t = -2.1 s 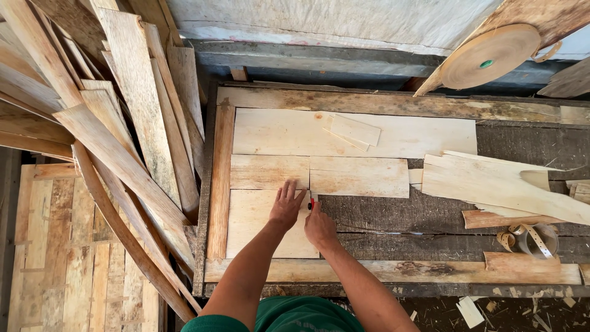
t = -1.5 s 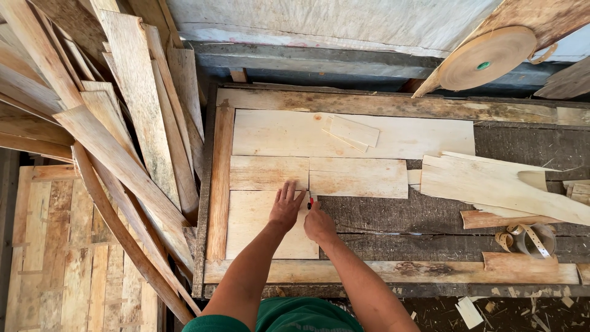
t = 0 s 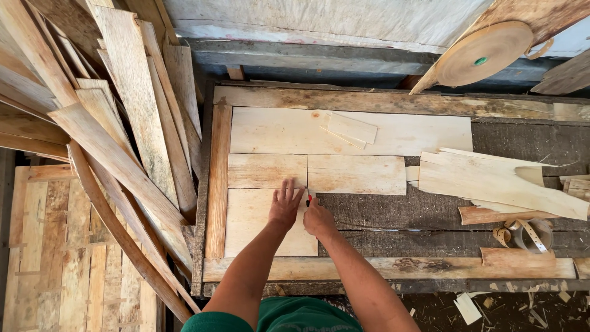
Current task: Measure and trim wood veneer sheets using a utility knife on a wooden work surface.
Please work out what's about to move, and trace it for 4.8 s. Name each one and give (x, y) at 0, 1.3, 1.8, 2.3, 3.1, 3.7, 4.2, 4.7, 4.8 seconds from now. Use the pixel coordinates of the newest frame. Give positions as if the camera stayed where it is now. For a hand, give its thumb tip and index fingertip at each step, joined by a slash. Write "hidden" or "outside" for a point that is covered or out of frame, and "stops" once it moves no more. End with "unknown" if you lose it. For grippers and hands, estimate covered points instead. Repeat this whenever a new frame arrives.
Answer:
red utility knife: (309, 200) (311, 201) (310, 201) (310, 201) (309, 202) (312, 204) (328, 204) (324, 199) (323, 199)
right hand: (307, 213)/(316, 204) (309, 212)/(316, 207) (307, 211)/(314, 207) (306, 211)/(314, 207) (306, 214)/(316, 207) (312, 215)/(318, 208) (331, 211)/(332, 206) (326, 200)/(327, 196) (326, 200)/(326, 196)

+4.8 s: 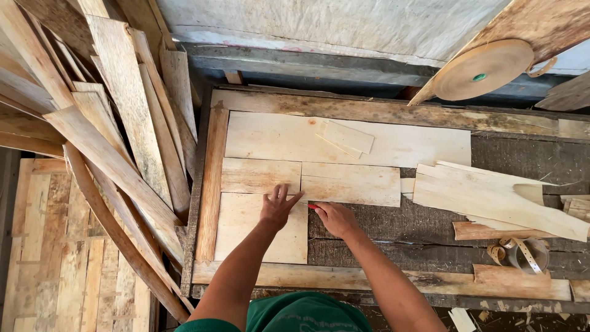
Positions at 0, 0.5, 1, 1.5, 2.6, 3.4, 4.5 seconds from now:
red utility knife: (314, 207) (315, 206) (315, 205) (314, 205) (314, 204) (329, 206) (306, 206)
right hand: (316, 209)/(318, 205) (317, 208)/(318, 203) (317, 207)/(319, 203) (316, 207)/(317, 203) (315, 205)/(316, 205) (333, 207)/(333, 206) (309, 219)/(312, 197)

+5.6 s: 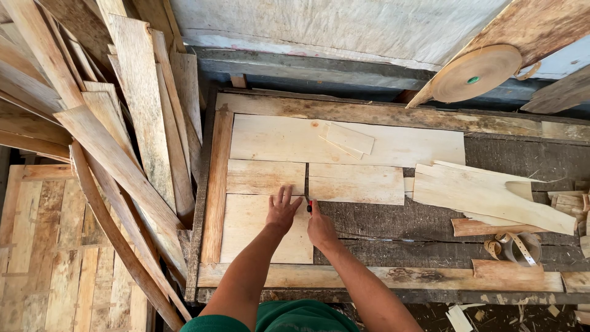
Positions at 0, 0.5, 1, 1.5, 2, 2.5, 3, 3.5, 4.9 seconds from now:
red utility knife: (310, 207) (308, 207) (311, 209) (311, 205) (309, 205) (309, 206) (309, 210) (312, 206) (321, 197)
rectangular pale veneer strip: (356, 184) (356, 184) (356, 184) (356, 184) (356, 184) (356, 184) (356, 184) (356, 184) (369, 181)
right hand: (310, 218)/(318, 197) (312, 221)/(315, 199) (314, 223)/(316, 201) (314, 215)/(319, 195) (312, 216)/(317, 196) (312, 218)/(315, 196) (311, 221)/(317, 201) (314, 215)/(315, 199) (325, 202)/(319, 194)

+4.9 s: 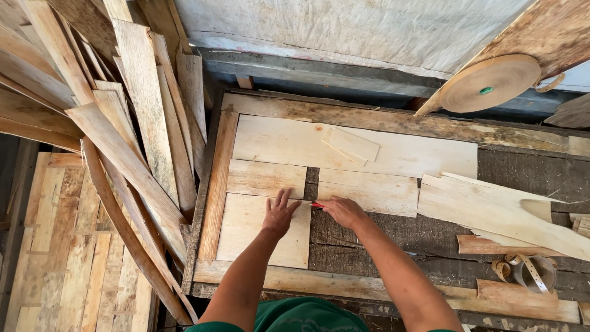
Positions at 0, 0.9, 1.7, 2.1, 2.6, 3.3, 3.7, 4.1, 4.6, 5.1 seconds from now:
red utility knife: (319, 205) (316, 205) (326, 205) (318, 206) (316, 206) (316, 205) (322, 205) (343, 199) (350, 203) (350, 203)
right hand: (322, 211)/(317, 202) (322, 209)/(315, 200) (335, 209)/(326, 203) (325, 209)/(317, 202) (322, 210)/(317, 201) (323, 207)/(316, 201) (331, 208)/(324, 203) (346, 202)/(343, 196) (318, 204)/(316, 200) (307, 205)/(311, 201)

